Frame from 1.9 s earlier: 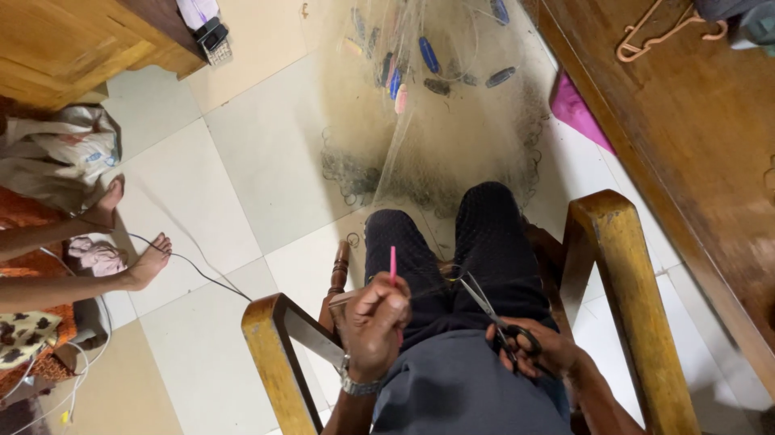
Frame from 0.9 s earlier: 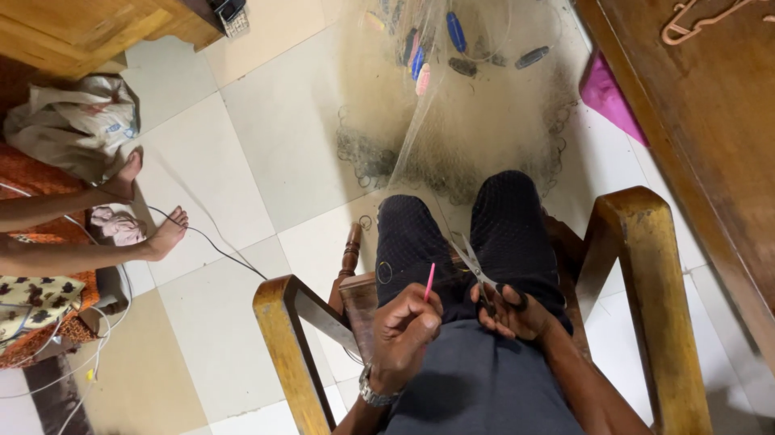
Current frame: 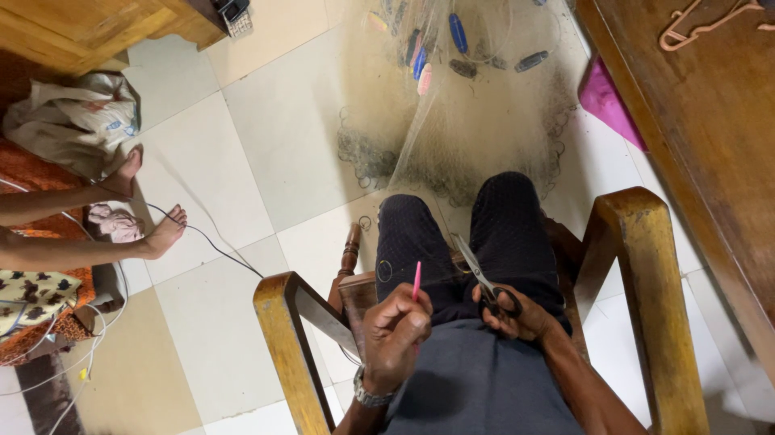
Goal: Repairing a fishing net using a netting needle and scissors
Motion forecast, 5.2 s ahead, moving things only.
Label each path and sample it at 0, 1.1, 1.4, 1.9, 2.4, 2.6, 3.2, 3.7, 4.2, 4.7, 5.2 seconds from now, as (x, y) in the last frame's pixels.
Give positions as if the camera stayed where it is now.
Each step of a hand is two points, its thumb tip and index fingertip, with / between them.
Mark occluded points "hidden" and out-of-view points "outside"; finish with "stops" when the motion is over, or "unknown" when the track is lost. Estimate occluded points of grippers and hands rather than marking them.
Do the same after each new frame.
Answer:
pink netting needle: (415, 291) (364, 298) (365, 295) hidden hidden hidden (444, 280) (473, 251) (486, 228) (493, 200) (528, 177)
black-handled scissors: (484, 283) (373, 321) (374, 312) (355, 284) (357, 317) stops
translucent fishing net with floats: (451, 111) (434, 122) (433, 122) (449, 120) (449, 120) (449, 120) (444, 120) stops
left hand: (424, 313)/(423, 330) (384, 321)/(384, 320) (383, 314)/(384, 315) (366, 286)/(359, 287) (380, 299)/(367, 298) (358, 307)/(359, 298) (441, 284)/(438, 257) (418, 291)/(421, 290) (415, 281)/(417, 283) (418, 274)/(422, 278) (419, 273)/(422, 277)
right hand: (501, 296)/(476, 300) (400, 337)/(377, 314) (405, 336)/(395, 325) (449, 286)/(443, 273) (506, 268)/(509, 259) (508, 268)/(508, 259) (444, 291)/(435, 282) (473, 258)/(473, 251) (482, 238)/(484, 230) (491, 209)/(494, 201) (522, 188)/(527, 179)

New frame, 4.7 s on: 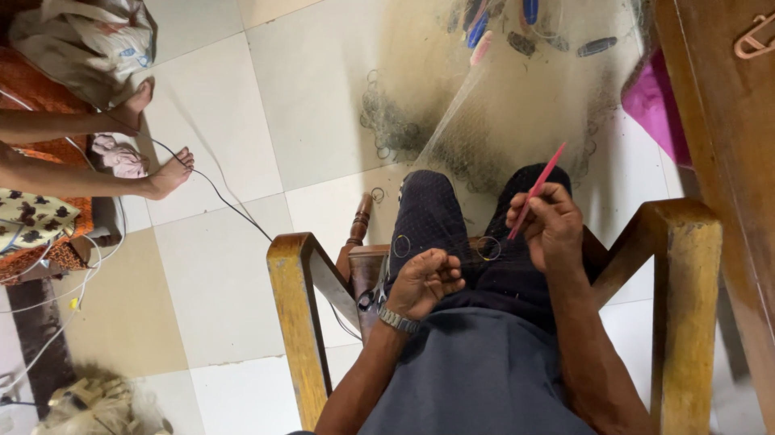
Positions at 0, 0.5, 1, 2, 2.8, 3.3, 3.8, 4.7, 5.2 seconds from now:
pink netting needle: (535, 191) (581, 172) (584, 172) (490, 233) (448, 230) (412, 205) (349, 283) (351, 264) (478, 188)
left hand: (441, 256)/(444, 260) (442, 255)/(444, 259) (442, 258)/(445, 261) (458, 238)/(456, 239) (454, 247)/(455, 249) (441, 238)/(440, 239) (457, 234)/(453, 238) (464, 234)/(462, 241) (458, 237)/(457, 237)
right hand: (531, 200)/(536, 192) (571, 183)/(579, 174) (575, 184)/(582, 173) (503, 240)/(501, 237) (451, 233)/(454, 231) (415, 209)/(410, 207) (366, 280)/(356, 276) (372, 259)/(357, 255) (474, 207)/(475, 195)

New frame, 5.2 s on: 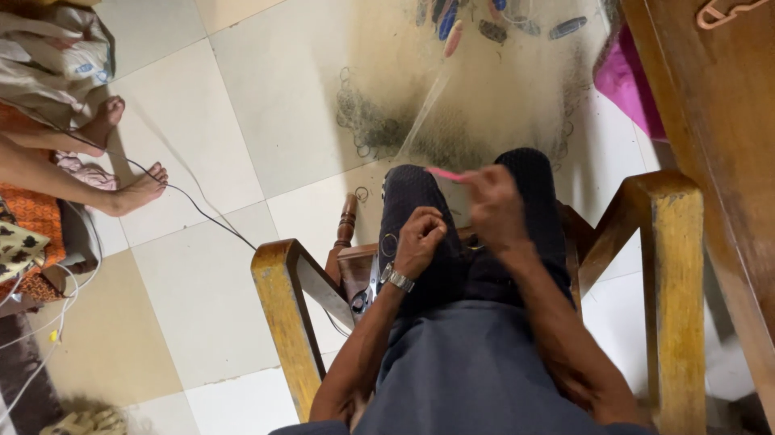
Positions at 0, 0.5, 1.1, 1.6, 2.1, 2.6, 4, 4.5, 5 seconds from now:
pink netting needle: (460, 178) (463, 244) (452, 242) (448, 239) (445, 237) (445, 249) (358, 225) (333, 245) (314, 269)
right hand: (457, 197)/(458, 185) (468, 257)/(467, 253) (456, 256)/(457, 251) (449, 248)/(449, 243) (446, 234)/(447, 226) (439, 214)/(440, 215) (365, 235)/(350, 232) (334, 260)/(331, 258) (323, 265)/(306, 263)

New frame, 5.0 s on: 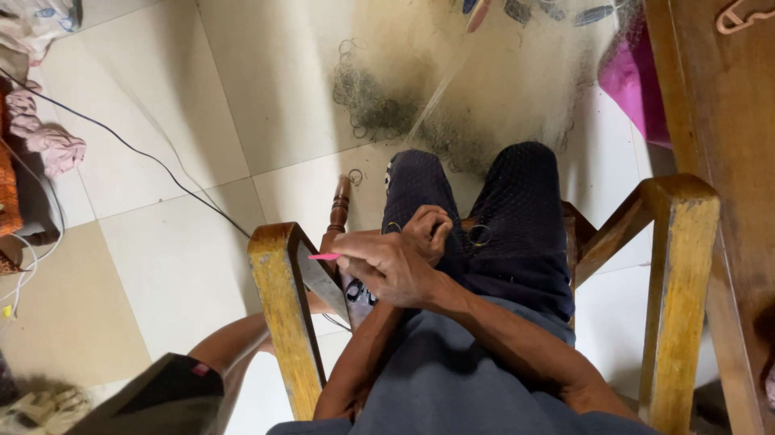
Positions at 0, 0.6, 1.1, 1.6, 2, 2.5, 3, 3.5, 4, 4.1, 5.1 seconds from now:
pink netting needle: (332, 256) (324, 250) (316, 231) (405, 166) (485, 216) (376, 280) (339, 296) (351, 277) (346, 260) (354, 254) (494, 185)
left hand: (451, 221)/(449, 224) (448, 220)/(448, 223) (451, 221)/(450, 225) (434, 210)/(442, 205) (454, 216)/(455, 214) (451, 221)/(452, 220) (447, 219)/(446, 222) (446, 222)/(446, 210) (449, 217)/(451, 215) (440, 219)/(445, 213) (442, 214)/(447, 215)
right hand: (341, 253)/(323, 249) (334, 253)/(320, 253) (326, 239)/(317, 235) (430, 183)/(416, 175) (502, 225)/(490, 215) (396, 276)/(381, 271) (368, 289)/(345, 283) (376, 277)/(352, 266) (371, 262)/(346, 249) (380, 255)/(358, 242) (491, 186)/(484, 189)

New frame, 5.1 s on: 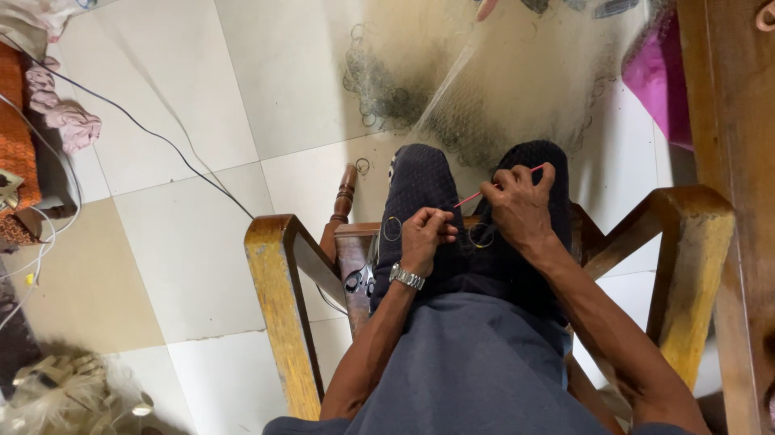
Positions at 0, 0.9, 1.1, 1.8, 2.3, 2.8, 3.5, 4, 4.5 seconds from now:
pink netting needle: (496, 187) (453, 218) (442, 223) (437, 235) (537, 243) (624, 230) (542, 223) (584, 200) (552, 207)
left hand: (442, 215)/(448, 216) (442, 217)/(445, 219) (441, 215)/(445, 216) (440, 217)/(443, 215) (440, 221)/(441, 210) (440, 221)/(441, 209) (463, 249)/(455, 207) (443, 251)/(445, 246) (428, 247)/(428, 243)
right hand: (494, 189)/(487, 191) (461, 204)/(469, 208) (453, 212)/(454, 213) (426, 247)/(419, 245) (539, 244)/(532, 239) (635, 220)/(635, 216) (549, 216)/(547, 207) (589, 184)/(588, 175) (550, 195)/(548, 183)

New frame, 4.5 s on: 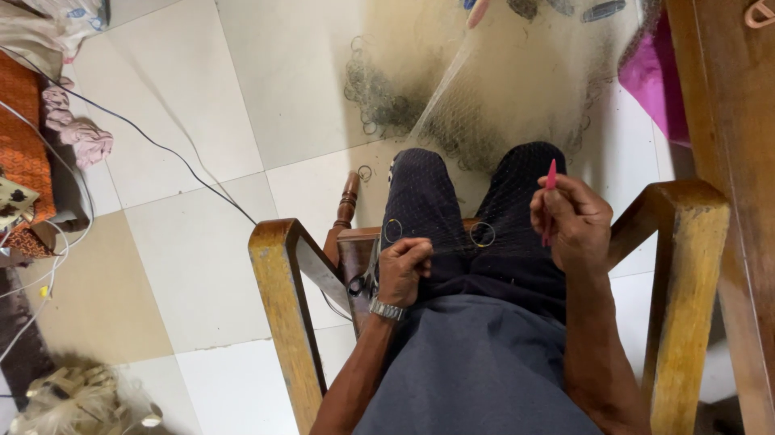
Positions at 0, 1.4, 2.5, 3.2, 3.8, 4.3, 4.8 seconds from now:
pink netting needle: (549, 202) (512, 215) (398, 201) (355, 178) (317, 195) (488, 161) (465, 236)
left hand: (429, 246)/(429, 242) (445, 218)/(449, 221) (440, 230)/(438, 232) (440, 220)/(445, 232) (447, 223)/(446, 233) (452, 216)/(452, 222) (449, 219)/(449, 222)
right hand: (547, 190)/(544, 179) (504, 215)/(491, 212) (401, 197)/(399, 202) (368, 173)/(359, 178) (342, 203)/(324, 199) (478, 166)/(463, 156) (468, 249)/(465, 240)

